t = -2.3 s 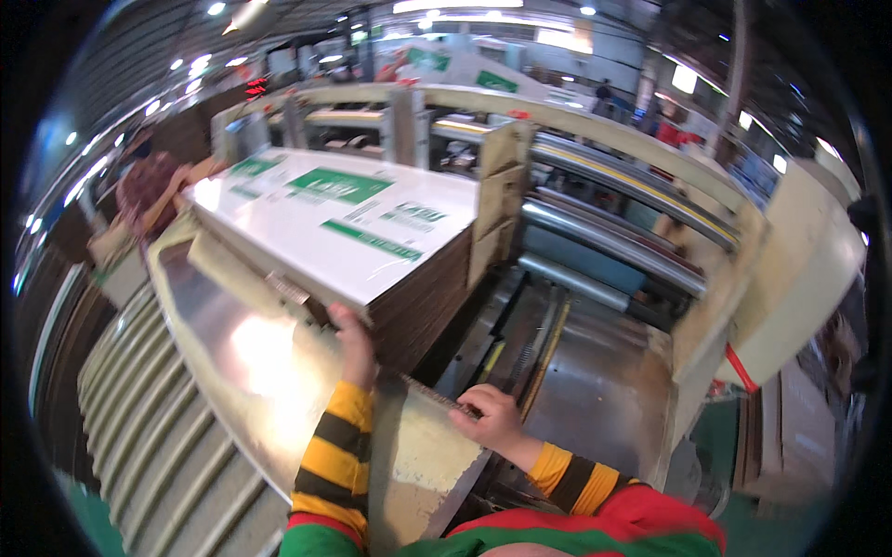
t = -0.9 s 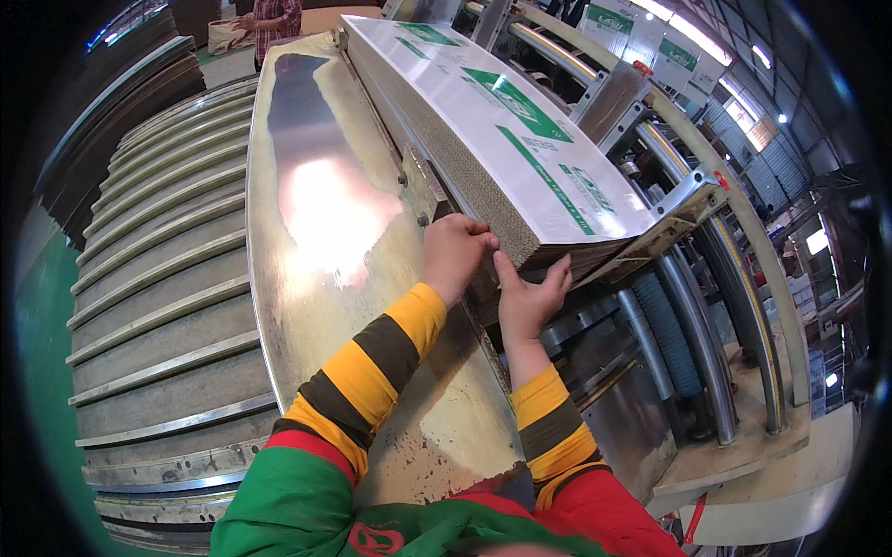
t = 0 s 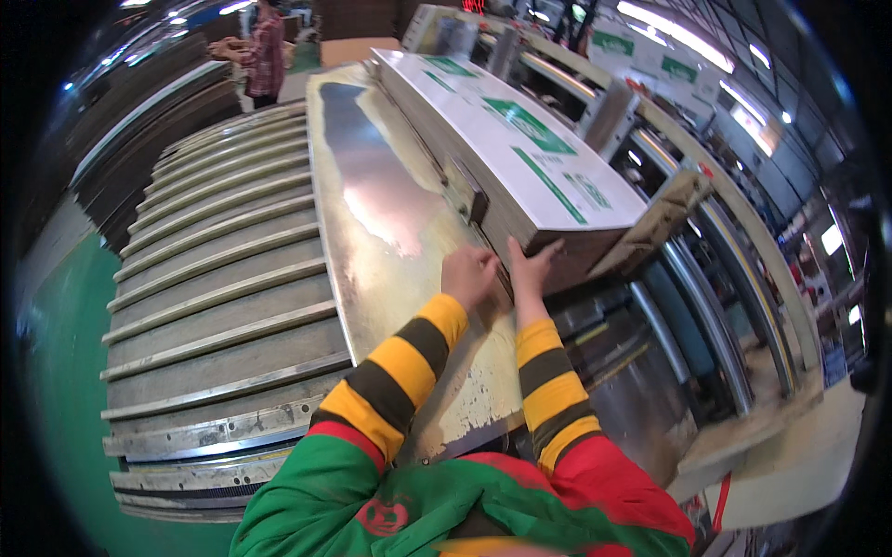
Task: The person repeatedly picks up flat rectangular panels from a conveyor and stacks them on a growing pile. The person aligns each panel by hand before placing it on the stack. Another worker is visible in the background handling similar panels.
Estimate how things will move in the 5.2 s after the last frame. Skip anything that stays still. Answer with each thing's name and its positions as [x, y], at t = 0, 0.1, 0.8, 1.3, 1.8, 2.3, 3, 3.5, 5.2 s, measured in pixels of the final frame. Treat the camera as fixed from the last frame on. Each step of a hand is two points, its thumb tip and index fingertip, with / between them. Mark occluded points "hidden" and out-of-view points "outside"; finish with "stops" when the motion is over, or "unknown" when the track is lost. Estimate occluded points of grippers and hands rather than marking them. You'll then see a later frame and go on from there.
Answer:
left hand: [496, 259]/[490, 257] [490, 271]/[484, 268] [511, 330]/[500, 327] [478, 307]/[469, 312] [471, 311]/[464, 311] [472, 319]/[469, 317] [474, 305]/[480, 320] [482, 314]/[484, 327] [480, 305]/[489, 320]
right hand: [511, 237]/[564, 239] [510, 236]/[565, 242] [505, 237]/[555, 241] [492, 244]/[546, 239] [492, 246]/[544, 240] [504, 245]/[547, 239] [586, 197]/[599, 198] [593, 197]/[603, 200] unknown

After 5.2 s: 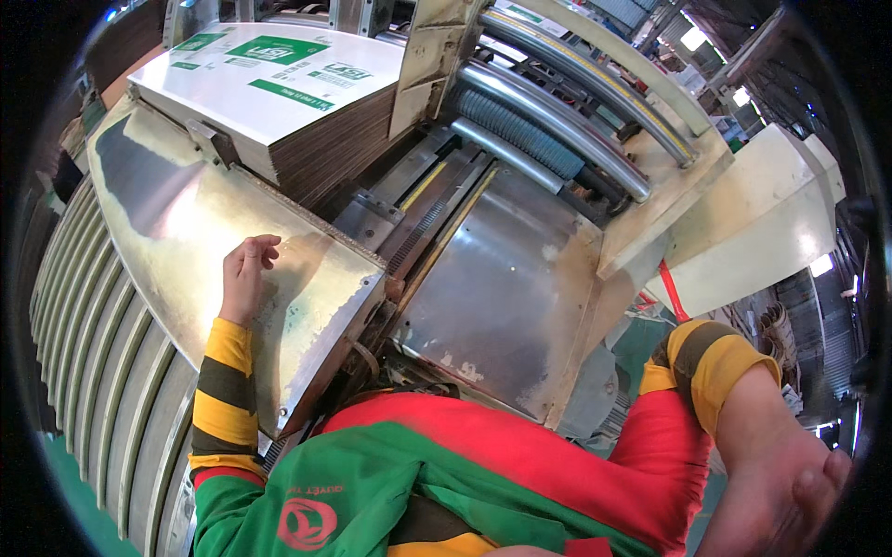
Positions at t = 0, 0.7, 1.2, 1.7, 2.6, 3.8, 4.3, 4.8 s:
left hand: [252, 236]/[276, 242] [254, 248]/[273, 253] [284, 239]/[292, 228] [273, 235]/[283, 233] [252, 251]/[276, 252] unknown

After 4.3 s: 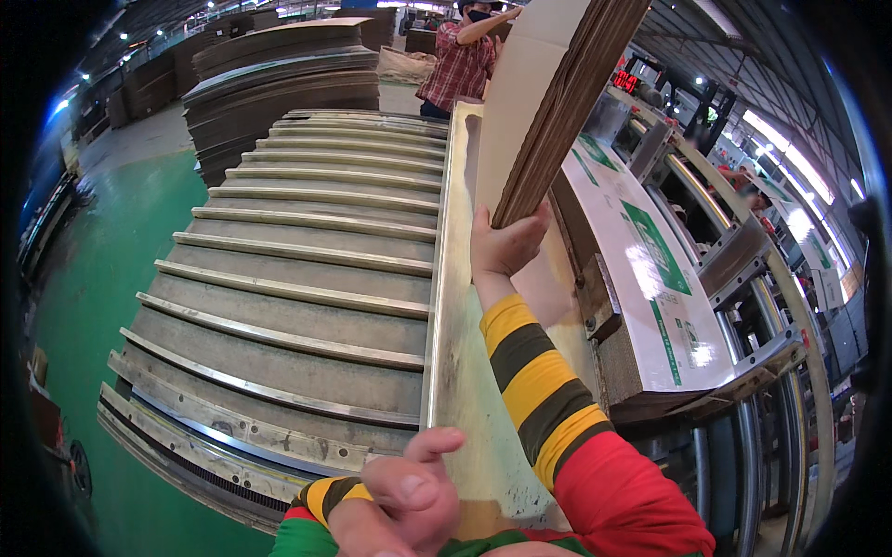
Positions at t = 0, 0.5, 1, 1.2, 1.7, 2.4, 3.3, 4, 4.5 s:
bundle of white and green printed cardboard panels: [546, 100] [554, 97] [495, 88] [436, 103] [516, 104] [634, 214] [645, 276] [648, 265] [638, 253]
left hand: outside [483, 535]/[520, 501] [473, 446]/[485, 440] [477, 442]/[478, 412] [425, 408]/[424, 375] [518, 277]/[518, 285] [651, 366]/[604, 347] [637, 380]/[626, 336] [599, 419]/[606, 395]
right hand: [484, 209]/[544, 201] [495, 207]/[542, 198] [483, 215]/[518, 193] [469, 232]/[483, 200] [599, 230]/[589, 193] [703, 352]/[703, 321] [596, 527]/[622, 500] [603, 508]/[608, 508] [705, 413]/[709, 397]

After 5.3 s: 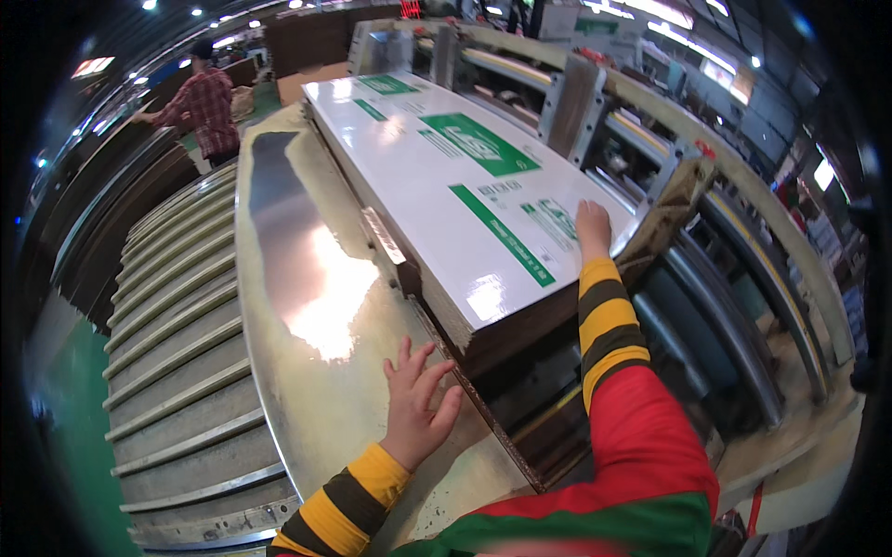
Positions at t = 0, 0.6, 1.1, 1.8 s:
left hand: [456, 392]/[451, 369] [477, 386]/[471, 364] [430, 343]/[424, 330] [422, 363]/[417, 345]
right hand: [582, 202]/[587, 204] [570, 231]/[583, 224] outside unknown

